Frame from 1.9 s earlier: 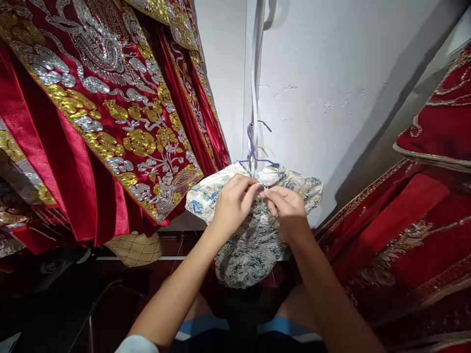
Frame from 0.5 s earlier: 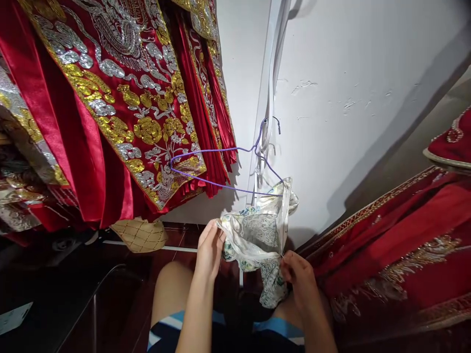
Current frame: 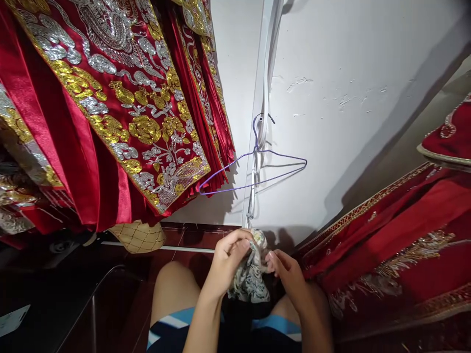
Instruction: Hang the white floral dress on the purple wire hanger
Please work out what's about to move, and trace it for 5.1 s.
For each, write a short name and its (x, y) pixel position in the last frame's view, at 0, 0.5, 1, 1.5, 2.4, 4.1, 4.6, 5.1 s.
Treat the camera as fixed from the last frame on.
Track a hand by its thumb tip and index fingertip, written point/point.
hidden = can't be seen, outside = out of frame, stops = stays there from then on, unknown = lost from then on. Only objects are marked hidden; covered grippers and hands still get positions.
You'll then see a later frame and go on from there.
white floral dress: (249, 273) (245, 288) (252, 290) (254, 268) (253, 230) (275, 225) (277, 218) (198, 275)
purple wire hanger: (255, 165) (255, 165) (255, 165) (255, 165) (272, 169) (259, 161) (259, 150) (186, 210)
left hand: (250, 240)/(254, 246) (251, 250)/(254, 255) (240, 296)/(247, 263) unknown
right hand: (270, 253)/(269, 268) (249, 273)/(237, 274) (259, 312)/(246, 288) (281, 228)/(269, 213) (293, 206)/(294, 210) unknown

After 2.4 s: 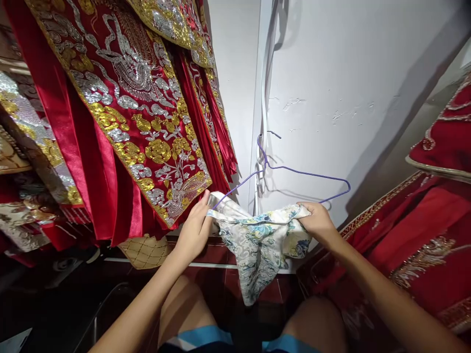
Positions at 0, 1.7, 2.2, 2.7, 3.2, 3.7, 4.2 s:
white floral dress: (259, 241) (281, 235) (282, 229) (208, 288) (221, 279) (270, 233) (258, 230)
purple wire hanger: (274, 180) (262, 174) (261, 164) (197, 223) (220, 223) (268, 169) (259, 172)
left hand: (213, 213)/(218, 215) (225, 184)/(229, 185) (226, 179)/(224, 185) (213, 187)/(231, 211) (238, 193)/(258, 202) (217, 225)/(224, 222) (232, 242)/(230, 235)

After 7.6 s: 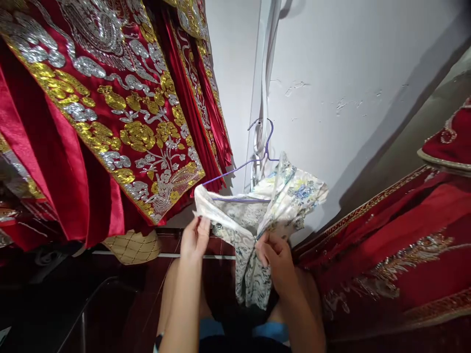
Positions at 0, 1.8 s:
white floral dress: (259, 221) (239, 299)
left hand: (201, 219)/(202, 208) (230, 261)/(244, 256)
right hand: (258, 241)/(263, 254) (244, 282)/(241, 270)

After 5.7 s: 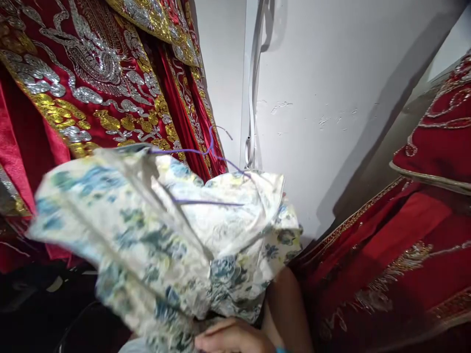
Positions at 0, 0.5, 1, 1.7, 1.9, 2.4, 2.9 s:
white floral dress: hidden hidden (227, 252) (233, 246) (239, 239) (240, 239) (236, 233)

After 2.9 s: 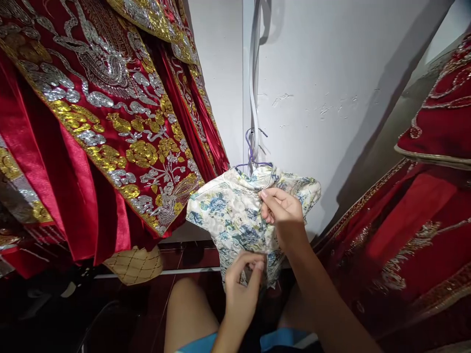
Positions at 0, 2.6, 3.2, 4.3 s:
white floral dress: (249, 224) (283, 289) (241, 257) (243, 250)
purple wire hanger: (252, 165) (252, 165) (252, 165) (260, 178)
left hand: (260, 261)/(264, 263) (250, 306)/(246, 305) (204, 252)/(202, 249) (206, 207)/(208, 205)

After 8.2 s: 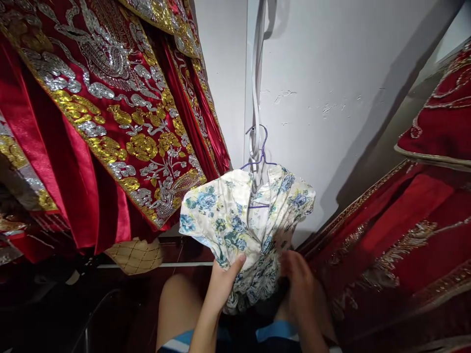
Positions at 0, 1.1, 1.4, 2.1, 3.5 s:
white floral dress: (248, 230) (264, 227) (260, 224) (254, 219) (266, 244)
left hand: (242, 255)/(234, 241) (266, 265)/(261, 278) (269, 269)/(267, 280) (264, 182)/(263, 189) (233, 232)/(237, 240)
right hand: (291, 250)/(283, 254) (268, 206)/(264, 212) (269, 181)/(264, 185) (266, 191)/(264, 199) (268, 262)/(272, 275)

